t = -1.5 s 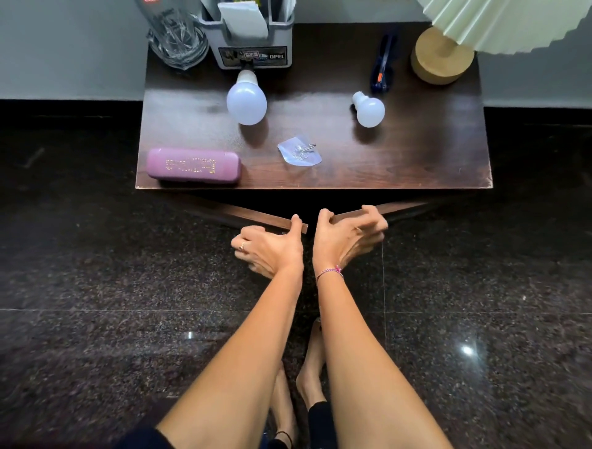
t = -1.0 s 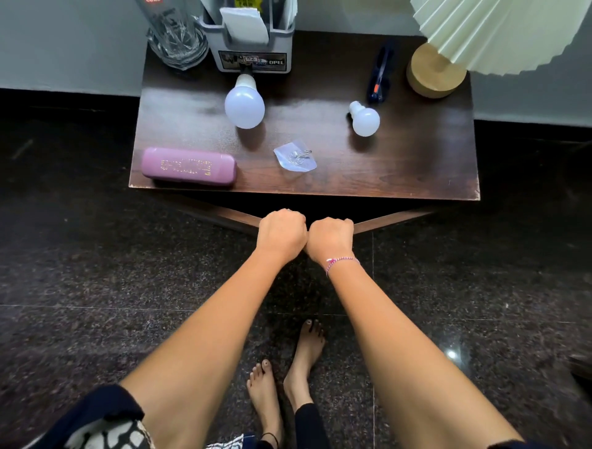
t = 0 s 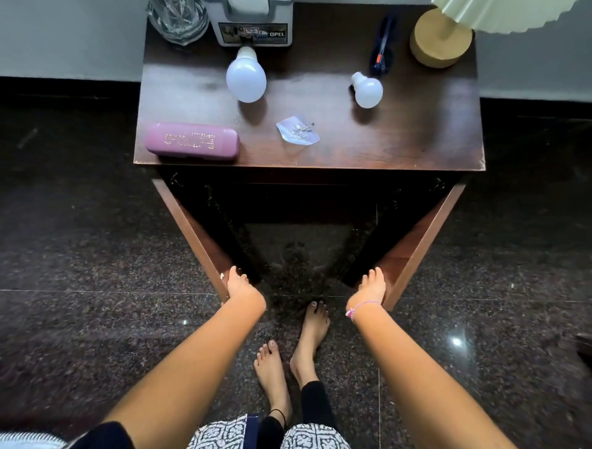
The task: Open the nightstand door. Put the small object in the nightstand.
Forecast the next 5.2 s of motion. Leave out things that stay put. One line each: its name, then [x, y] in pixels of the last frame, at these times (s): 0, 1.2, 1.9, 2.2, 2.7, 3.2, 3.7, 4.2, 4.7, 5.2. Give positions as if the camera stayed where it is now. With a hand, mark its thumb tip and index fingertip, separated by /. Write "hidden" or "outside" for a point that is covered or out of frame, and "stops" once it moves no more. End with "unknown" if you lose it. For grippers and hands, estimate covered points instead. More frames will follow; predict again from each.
brown wooden cabinet door with lock: [202, 243] [175, 251] [170, 239] stops
brown wooden cabinet door: [412, 248] [429, 257] [433, 251] stops
small clear adhesive hook: [298, 131] [298, 131] [298, 131] [303, 131] [300, 134] [304, 164] [311, 207] [313, 174] [308, 160] [309, 162]
left hand: [248, 293]/[249, 276] [192, 328]/[198, 303] [270, 234]/[289, 199] [276, 140]/[292, 116] [273, 131]/[279, 102] [283, 169]/[286, 157] [297, 210]/[298, 199] [297, 184]/[299, 175] [296, 169]/[297, 160] [301, 172]/[296, 160]
right hand: [348, 303]/[363, 274] [395, 310]/[393, 291] [298, 233]/[294, 234] [322, 142]/[319, 139] [313, 143]/[322, 127] [317, 168]/[325, 149] [326, 217]/[334, 206] [336, 187]/[331, 180] [321, 168]/[321, 166] [327, 172]/[321, 175]

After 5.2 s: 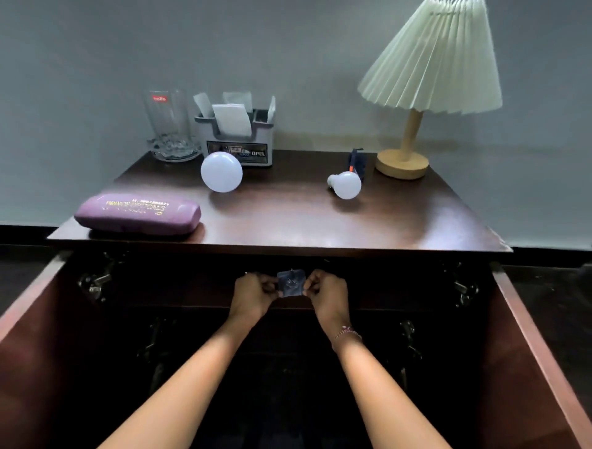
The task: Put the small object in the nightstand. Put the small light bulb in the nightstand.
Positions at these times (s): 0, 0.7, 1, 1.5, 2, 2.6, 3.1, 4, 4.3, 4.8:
small white light bulb: [345, 184] [345, 184] [345, 184] [345, 184] [345, 184] [345, 184] [342, 184] [280, 235] [265, 277] [261, 293]
left hand: [280, 294]/[275, 281] [276, 286]/[275, 286] [276, 284]/[272, 279] [269, 280]/[269, 280] [278, 278]/[276, 289] [310, 179]/[314, 174] [329, 185]/[331, 175] [258, 220]/[266, 223] [248, 258]/[254, 260] [240, 306]/[255, 290]
right hand: [314, 293]/[305, 290] [312, 293]/[304, 293] [312, 291]/[304, 292] [312, 293]/[306, 282] [320, 287]/[304, 281] [375, 202]/[368, 186] [362, 200]/[355, 179] [295, 231]/[298, 223] [278, 274]/[283, 263] [270, 299]/[275, 285]

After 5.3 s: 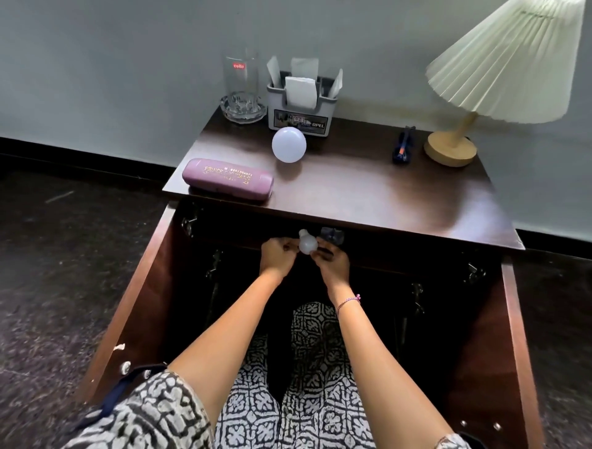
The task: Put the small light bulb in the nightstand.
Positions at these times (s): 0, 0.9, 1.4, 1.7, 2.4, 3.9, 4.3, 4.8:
large white light bulb: [289, 144] [289, 144] [289, 144] [289, 144] [292, 146] [335, 167] [340, 187] [360, 228]
left hand: [293, 249]/[301, 244] [294, 238]/[297, 230] [306, 244]/[311, 237] [306, 229]/[315, 222] [288, 117]/[285, 111] [333, 156]/[323, 158] [336, 182]/[324, 179] [357, 225]/[342, 223]
right hand: [310, 253]/[314, 240] [306, 246]/[314, 231] [313, 246]/[312, 235] [318, 234]/[315, 227] [327, 136]/[321, 127] [335, 176]/[352, 162] [339, 201]/[357, 183] [366, 248]/[379, 226]

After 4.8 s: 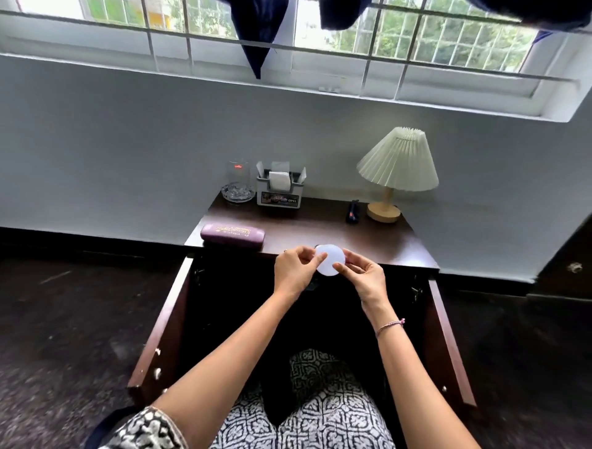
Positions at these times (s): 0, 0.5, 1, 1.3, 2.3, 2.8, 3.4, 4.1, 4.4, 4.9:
large white light bulb: [328, 259] [342, 281] [339, 297] [332, 297] [328, 280] stops
left hand: [325, 252]/[316, 254] [339, 275]/[328, 276] [330, 298]/[326, 296] [322, 304]/[325, 298] [319, 300]/[317, 291] [320, 297]/[319, 288] [321, 273]/[327, 271] [305, 233]/[310, 231] stops
right hand: [333, 266]/[340, 254] [346, 288]/[352, 276] [339, 306]/[349, 292] [333, 306]/[342, 295] [341, 309]/[351, 298] [338, 301]/[343, 288] [337, 275]/[329, 272] [318, 232]/[313, 233] stops

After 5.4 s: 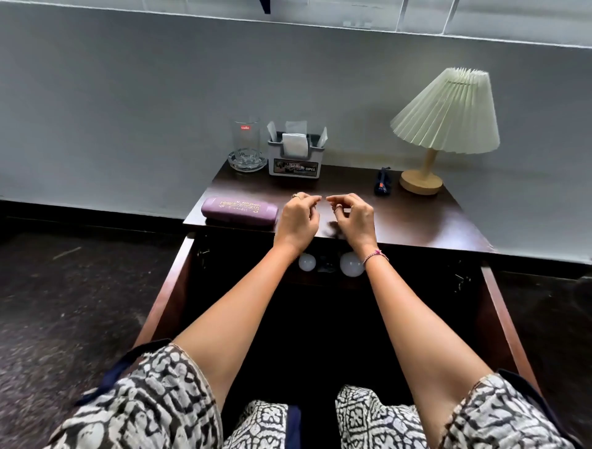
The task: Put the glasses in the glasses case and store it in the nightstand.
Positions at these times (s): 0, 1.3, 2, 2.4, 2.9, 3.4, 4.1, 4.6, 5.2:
purple glasses case: [240, 211] [272, 201] [338, 199] [327, 203] [324, 205] [335, 203] [335, 202] [337, 207] [344, 206]
left hand: [311, 207]/[318, 195] [241, 197]/[236, 184] [319, 209]/[308, 189] [318, 214]/[310, 192] [317, 215]/[313, 191] [316, 214]/[309, 187] [308, 217]/[303, 183] [312, 220]/[301, 188] [320, 221]/[307, 197]
right hand: [337, 207]/[329, 200] [291, 220]/[295, 195] [356, 208]/[360, 192] [337, 215]/[343, 190] [339, 212]/[345, 201] [366, 212]/[370, 189] [370, 216]/[370, 195] [377, 195]/[373, 200] [377, 191]/[376, 208]

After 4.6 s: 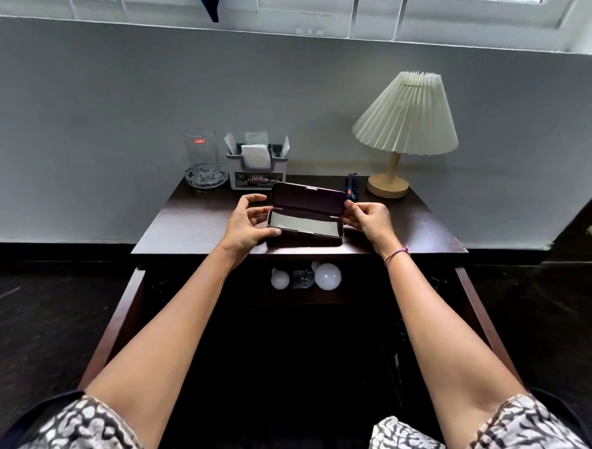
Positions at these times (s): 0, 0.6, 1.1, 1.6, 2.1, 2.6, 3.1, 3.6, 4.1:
blue folded glasses: [352, 187] [352, 187] [352, 187] [347, 188] [338, 176] [337, 165] [320, 206] [309, 220] [306, 220]
left hand: [280, 236]/[266, 202] [288, 236]/[273, 211] [287, 230]/[272, 214] [288, 234]/[273, 216] [287, 235]/[272, 219] [287, 235]/[265, 223] [285, 235]/[260, 223] stops
right hand: [346, 203]/[342, 208] [346, 199]/[347, 216] [359, 175]/[366, 180] [347, 183]/[356, 177] [339, 177]/[354, 177] [346, 168]/[351, 170] [335, 207]/[337, 201] [323, 216]/[323, 212] [321, 220]/[321, 214]

